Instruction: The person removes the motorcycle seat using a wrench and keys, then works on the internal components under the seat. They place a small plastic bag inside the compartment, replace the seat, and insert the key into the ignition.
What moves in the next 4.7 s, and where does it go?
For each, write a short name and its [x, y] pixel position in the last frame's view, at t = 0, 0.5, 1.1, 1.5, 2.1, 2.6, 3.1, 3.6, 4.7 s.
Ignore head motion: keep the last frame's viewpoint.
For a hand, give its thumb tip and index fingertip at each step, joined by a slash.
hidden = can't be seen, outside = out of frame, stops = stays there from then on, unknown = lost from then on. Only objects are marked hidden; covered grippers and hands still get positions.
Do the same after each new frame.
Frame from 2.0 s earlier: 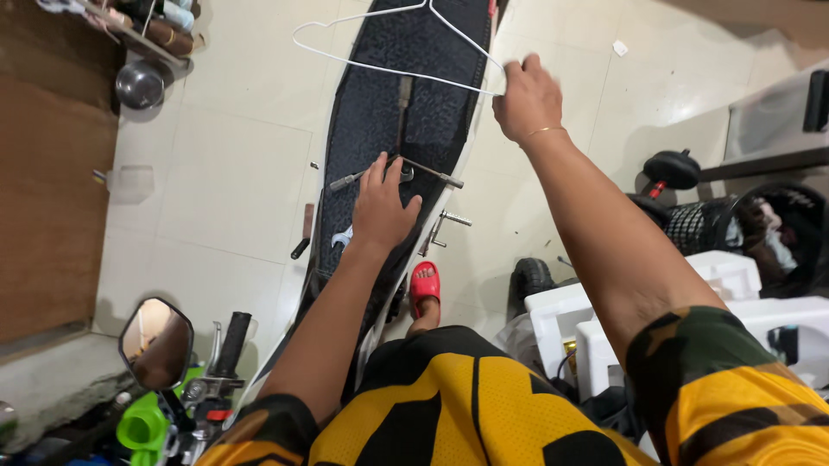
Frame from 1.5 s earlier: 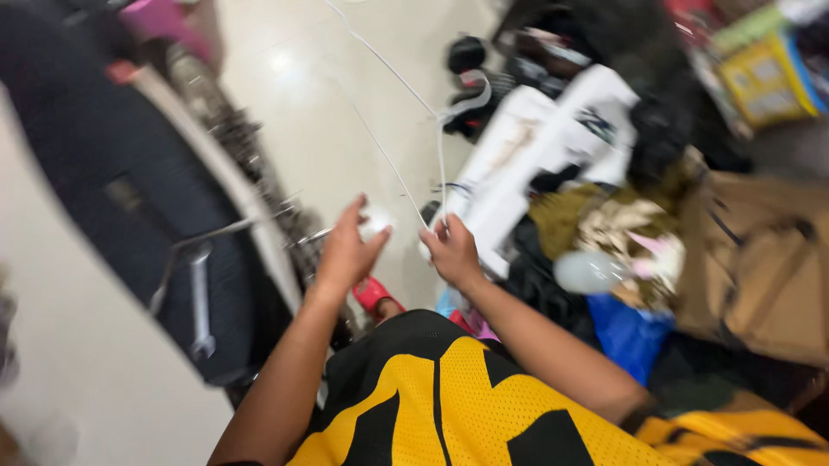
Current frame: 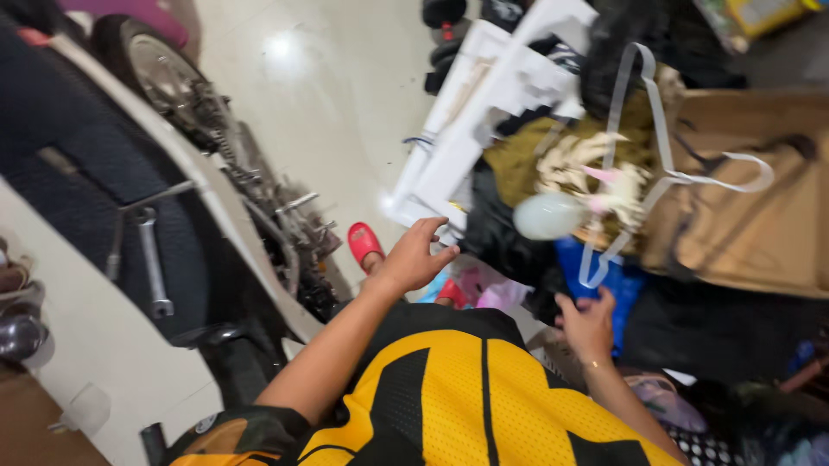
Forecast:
Y-shaped socket wrench: [123, 210] [123, 210] [123, 210] [123, 210] [123, 210] [123, 210] [125, 208] [143, 202] [522, 112]
silver open-end wrench: [153, 263] [153, 263] [153, 263] [153, 263] [153, 263] [153, 263] [147, 248] [162, 236] [405, 154]
left hand: [456, 251]/[445, 219] [292, 195]/[281, 173] [267, 181]/[256, 158] [271, 176]/[262, 153] [268, 171]/[261, 146] [224, 186]/[206, 161] [159, 260]/[126, 255] [166, 244]/[156, 244] [409, 165]/[399, 161]
right hand: [559, 298]/[599, 287] [392, 273]/[405, 253] [357, 244]/[368, 222] [350, 217]/[361, 194] [321, 207]/[332, 182] [245, 217]/[245, 190] [188, 202]/[171, 174] [182, 209]/[203, 201] [550, 102]/[566, 108]

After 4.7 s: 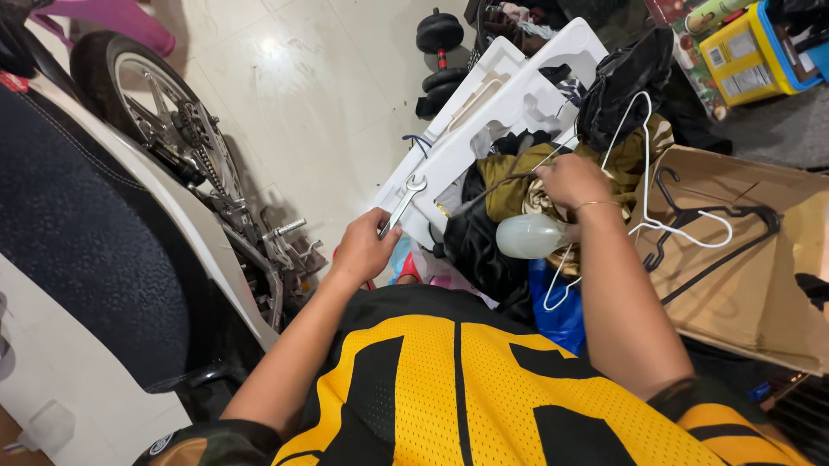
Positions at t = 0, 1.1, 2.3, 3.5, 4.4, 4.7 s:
silver open-end wrench: [395, 215] [302, 216] [342, 177] [388, 151] [361, 189] [380, 184]
left hand: [399, 229]/[389, 222] [303, 234]/[297, 226] [346, 192]/[338, 188] [394, 165]/[381, 159] [370, 197]/[360, 198] [388, 195]/[377, 198]
right hand: [539, 170]/[553, 174] [398, 237]/[408, 239] [499, 177]/[499, 172] [492, 169]/[494, 162] [491, 169]/[491, 165] [486, 160]/[492, 157]

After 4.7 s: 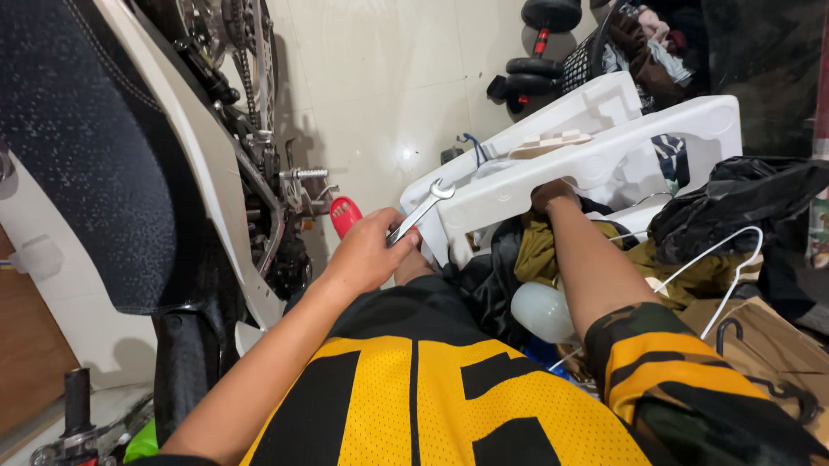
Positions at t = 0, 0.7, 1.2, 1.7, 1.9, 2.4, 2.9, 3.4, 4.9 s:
silver open-end wrench: [412, 219] [441, 212] [446, 214] [375, 208] [318, 191] [97, 212] outside outside outside
bunch of keys: hidden hidden hidden [540, 191] [466, 176] [145, 242] [50, 198] outside outside
left hand: [416, 236]/[403, 229] [444, 230]/[429, 215] [447, 235]/[434, 219] [381, 224]/[376, 219] [332, 213]/[328, 224] [132, 223]/[150, 235] [8, 220]/[51, 235] outside/[26, 21] outside
right hand: [537, 195]/[544, 193] [536, 201]/[541, 195] [539, 213]/[541, 211] [562, 187]/[557, 179] [489, 166]/[471, 150] [133, 223]/[113, 213] [48, 168]/[47, 177] outside outside

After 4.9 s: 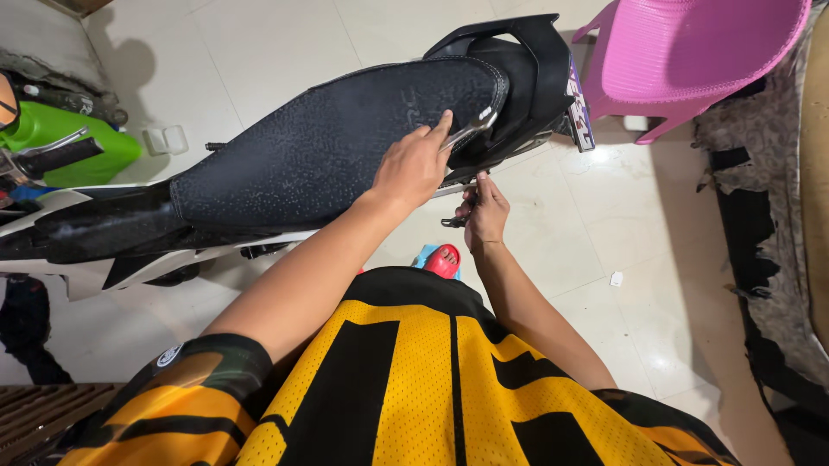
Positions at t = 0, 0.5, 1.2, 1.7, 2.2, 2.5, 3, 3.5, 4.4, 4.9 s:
right hand: [483, 175]/[470, 178] [477, 176]/[464, 188] [466, 182]/[454, 187] [465, 188]/[459, 188] [470, 185]/[467, 184] [476, 180]/[468, 181] [476, 182]/[470, 183] [467, 188]/[459, 187] [478, 175]/[467, 191] [473, 188]/[461, 183]

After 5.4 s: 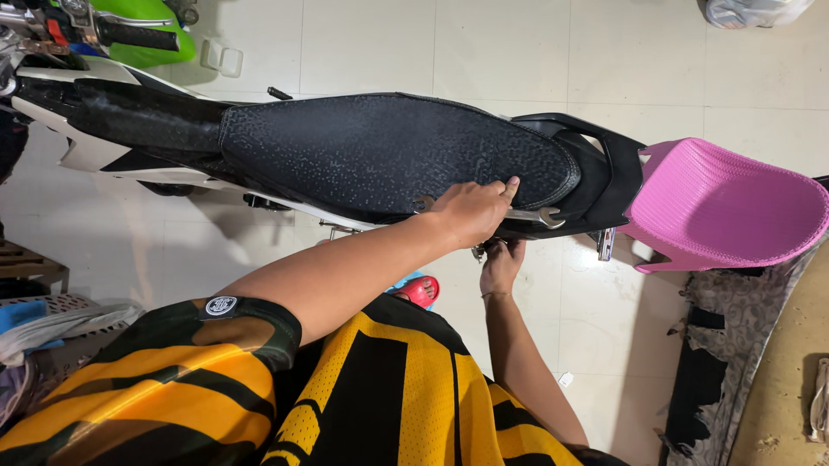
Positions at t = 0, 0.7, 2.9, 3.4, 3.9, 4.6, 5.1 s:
silver open-end wrench: [510, 214] [512, 216] hidden [5, 173] [279, 199] [358, 174] [308, 199]
bunch of keys: [483, 249] [470, 258] [497, 265] [487, 262] [495, 267] [497, 270] [402, 226]
black motorcycle seat: [391, 155] [388, 160] hidden [78, 112] [143, 160] stops
right hand: [496, 241]/[508, 221] [499, 250]/[485, 245] [498, 248]/[490, 250] [492, 249]/[485, 247] [498, 253]/[493, 255] [493, 271]/[487, 270] [398, 235]/[396, 233]

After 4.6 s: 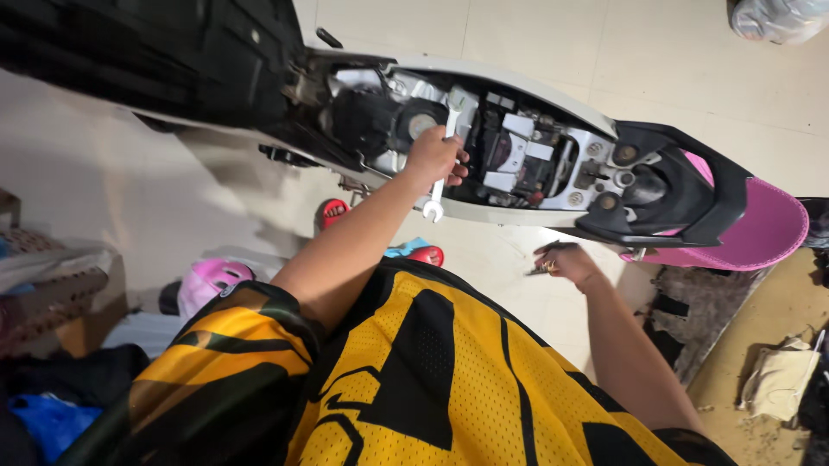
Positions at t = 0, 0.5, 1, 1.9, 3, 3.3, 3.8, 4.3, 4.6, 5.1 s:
silver open-end wrench: [444, 155] [388, 176] [354, 167] [407, 142] [397, 156] [402, 152] [396, 157] [413, 142] stops
bunch of keys: [545, 261] [500, 221] [490, 131] [506, 179] [514, 175] [514, 177] [514, 174] [511, 180] [514, 178] [512, 173]
left hand: [458, 138]/[460, 145] [389, 164]/[397, 163] [352, 158]/[362, 153] [405, 137]/[413, 131] [393, 151]/[405, 148] [400, 149]/[407, 141] [394, 150]/[401, 141] [410, 141]/[417, 136] stops
right hand: [542, 262]/[533, 259] [497, 230]/[490, 227] [476, 132]/[482, 123] [461, 150]/[482, 136] [472, 147]/[477, 130] [473, 147]/[482, 134] [476, 145]/[490, 138] [464, 151]/[477, 136] [472, 150]/[482, 139] [481, 148]/[494, 138]

